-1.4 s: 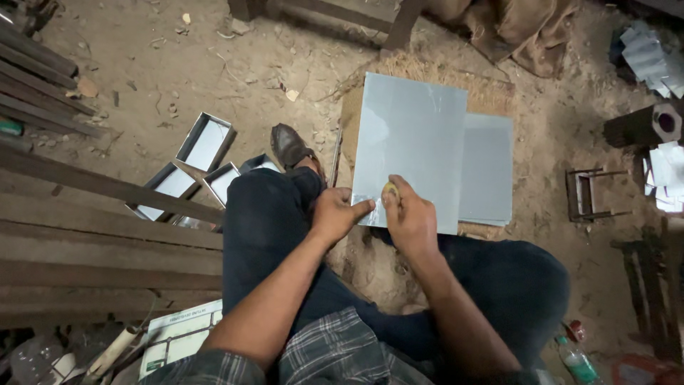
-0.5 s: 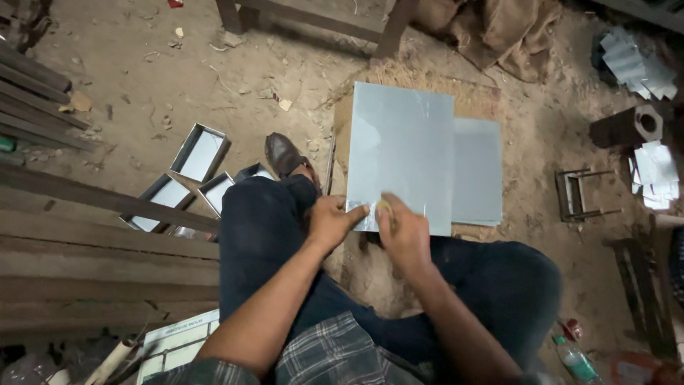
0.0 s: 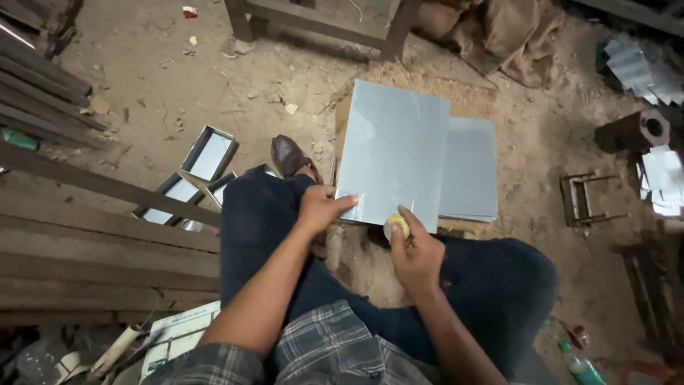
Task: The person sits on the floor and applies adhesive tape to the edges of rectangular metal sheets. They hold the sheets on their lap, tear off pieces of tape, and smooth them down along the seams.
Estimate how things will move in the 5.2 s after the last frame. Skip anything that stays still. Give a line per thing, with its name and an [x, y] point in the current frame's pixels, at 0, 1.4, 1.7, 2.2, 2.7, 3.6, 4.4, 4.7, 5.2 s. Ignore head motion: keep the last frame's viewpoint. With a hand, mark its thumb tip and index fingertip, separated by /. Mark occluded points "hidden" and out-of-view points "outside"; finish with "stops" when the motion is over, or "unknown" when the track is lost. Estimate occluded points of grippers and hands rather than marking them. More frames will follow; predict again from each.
yellow tape roll: [397, 226] [402, 227] [394, 223] [378, 188] [378, 193] [403, 220] stops
left hand: [356, 200]/[347, 203] [341, 190]/[334, 192] [358, 196]/[347, 192] [357, 199]/[352, 197] [357, 198]/[353, 198] [354, 230]/[345, 178] [352, 220]/[350, 185] [355, 223]/[340, 174] [346, 220]/[337, 197]
right hand: [394, 230]/[401, 211] [399, 228]/[409, 207] [386, 228]/[398, 209] [371, 189]/[380, 176] [373, 193]/[379, 181] [398, 216]/[405, 204] [401, 216]/[407, 203] stops

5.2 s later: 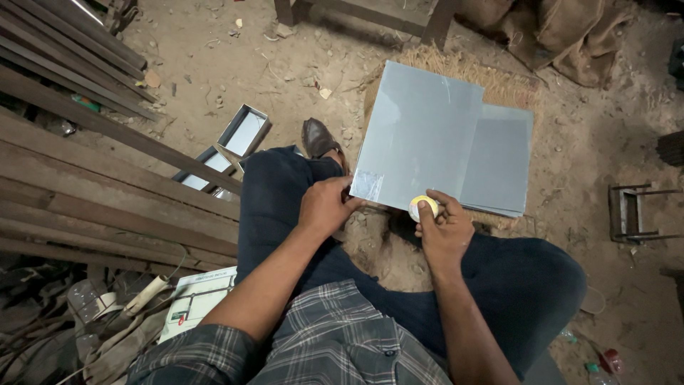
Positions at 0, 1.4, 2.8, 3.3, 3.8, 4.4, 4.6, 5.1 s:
yellow tape roll: [423, 207] [372, 162] [354, 158] [362, 160] [382, 167] [395, 179] [402, 190] [419, 216]
left hand: [363, 202]/[356, 178] [371, 182]/[366, 188] [373, 183]/[363, 190] [372, 182]/[363, 189] [373, 180]/[365, 186] [373, 183]/[362, 189] [370, 181]/[362, 183] [364, 185]/[365, 193]
right hand: [422, 202]/[428, 191] [371, 164]/[373, 159] [360, 165]/[359, 161] [363, 166]/[363, 161] [380, 172]/[381, 167] [389, 179]/[396, 190] [376, 237]/[385, 240] [424, 216]/[411, 214]

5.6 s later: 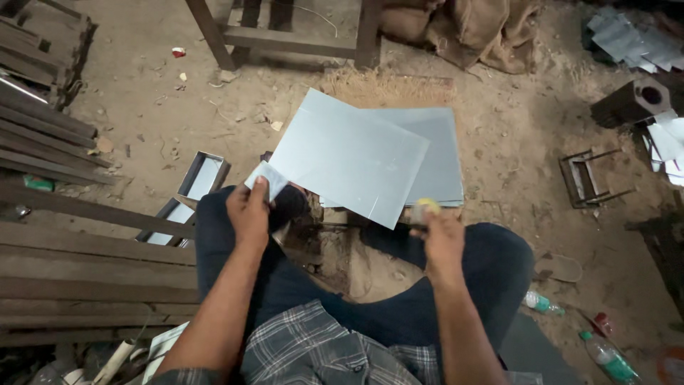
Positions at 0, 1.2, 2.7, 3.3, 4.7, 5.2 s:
yellow tape roll: [423, 212] [433, 218] [357, 219] [313, 192] [291, 183] [293, 183]
small square metal piece: [266, 181] [305, 202] [332, 203] [301, 185] [282, 177] [283, 178]
rectangular grey metal sheet: [347, 156] [372, 170] [383, 171] [377, 173] [376, 196] [617, 220]
left hand: [266, 179]/[273, 185] [310, 200]/[306, 203] [326, 202]/[326, 205] [305, 188]/[306, 185] [283, 183]/[289, 178] [288, 183]/[293, 181]
right hand: [431, 207]/[422, 205] [429, 212]/[425, 215] [361, 223]/[357, 227] [430, 195]/[453, 182] [436, 213]/[424, 209] [646, 268]/[641, 255]

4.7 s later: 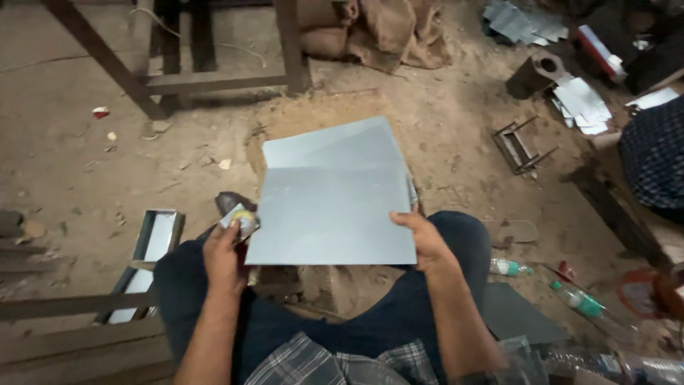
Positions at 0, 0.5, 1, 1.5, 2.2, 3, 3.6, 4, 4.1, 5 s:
yellow tape roll: [244, 221] [246, 221] [257, 219] [252, 219] [258, 217] [242, 212] [236, 216] [234, 217] [233, 218] [276, 230]
small square metal piece: [232, 217] [234, 218] [246, 214] [243, 212] [248, 210] [230, 209] [225, 213] [222, 215] [221, 216] [265, 222]
rectangular grey metal sheet: [333, 213] [548, 185] [548, 276] [548, 312] [536, 322] [416, 167] [346, 199] [499, 60] [505, 50] [339, 175]
left hand: [235, 223]/[240, 217] [240, 222]/[245, 218] [249, 218]/[253, 215] [246, 217]/[250, 212] [251, 215]/[252, 215] [236, 215]/[234, 217] [228, 214]/[234, 213] [226, 217]/[232, 217] [226, 217]/[232, 217] [268, 224]/[271, 218]
right hand: [394, 216]/[383, 214] [581, 222]/[574, 211] [567, 283]/[560, 279] [571, 321]/[563, 321] [567, 339]/[560, 341] [484, 213]/[460, 210] [402, 206]/[395, 204] [510, 120]/[491, 111] [530, 101]/[499, 82] [403, 176]/[409, 170]

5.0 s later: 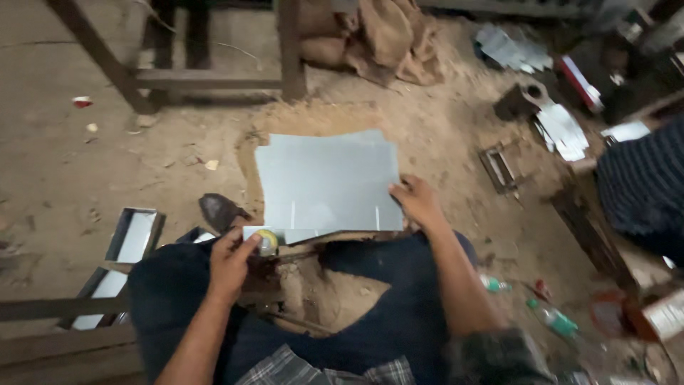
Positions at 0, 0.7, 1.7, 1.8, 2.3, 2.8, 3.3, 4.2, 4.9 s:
yellow tape roll: [265, 243] [256, 239] [251, 238] [251, 236] [251, 235] [253, 235] [254, 232] [262, 241] [340, 209]
small square metal piece: [253, 235] [248, 228] [243, 230] [243, 230] [245, 224] [245, 223] [245, 222] [252, 239] [261, 234]
rectangular grey metal sheet: [329, 187] [334, 188] [341, 187] [345, 184] [501, 143] [535, 321] [519, 341] hidden hidden
left hand: [256, 237]/[260, 231] [249, 233]/[258, 224] [243, 233]/[253, 223] [243, 234]/[253, 224] [242, 231]/[249, 227] [244, 230]/[247, 226] [245, 229]/[246, 221] [257, 243]/[259, 240] [256, 227]/[263, 231]
right hand: [393, 190]/[398, 184] [405, 192]/[398, 180] [397, 190]/[383, 188] [404, 186]/[388, 186] [531, 207]/[515, 186] [573, 335]/[572, 338] [558, 362]/[558, 365] [341, 226]/[342, 213] [338, 212]/[339, 212]

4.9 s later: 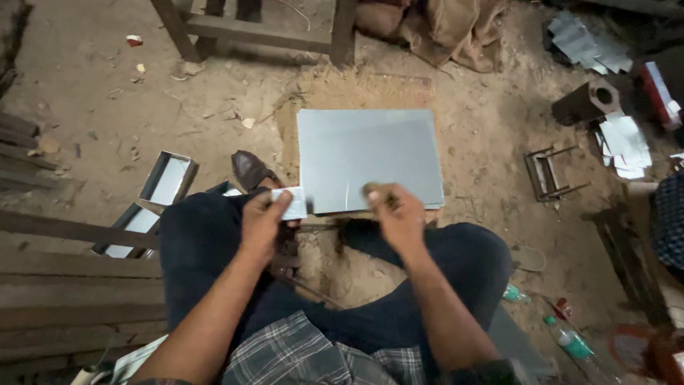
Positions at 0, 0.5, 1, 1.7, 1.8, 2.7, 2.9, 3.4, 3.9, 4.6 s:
yellow tape roll: [374, 192] [409, 174] [401, 179] [439, 166] [438, 167] [444, 166] [446, 167] [441, 168] [446, 163] [449, 169]
right hand: [372, 195]/[373, 195] [410, 175]/[419, 166] [402, 185]/[409, 171] [437, 165]/[436, 166] [437, 167]/[433, 168] [451, 164]/[452, 157] [449, 164]/[445, 163] [445, 166]/[444, 161] [448, 161]/[442, 159] [452, 169]/[442, 168]

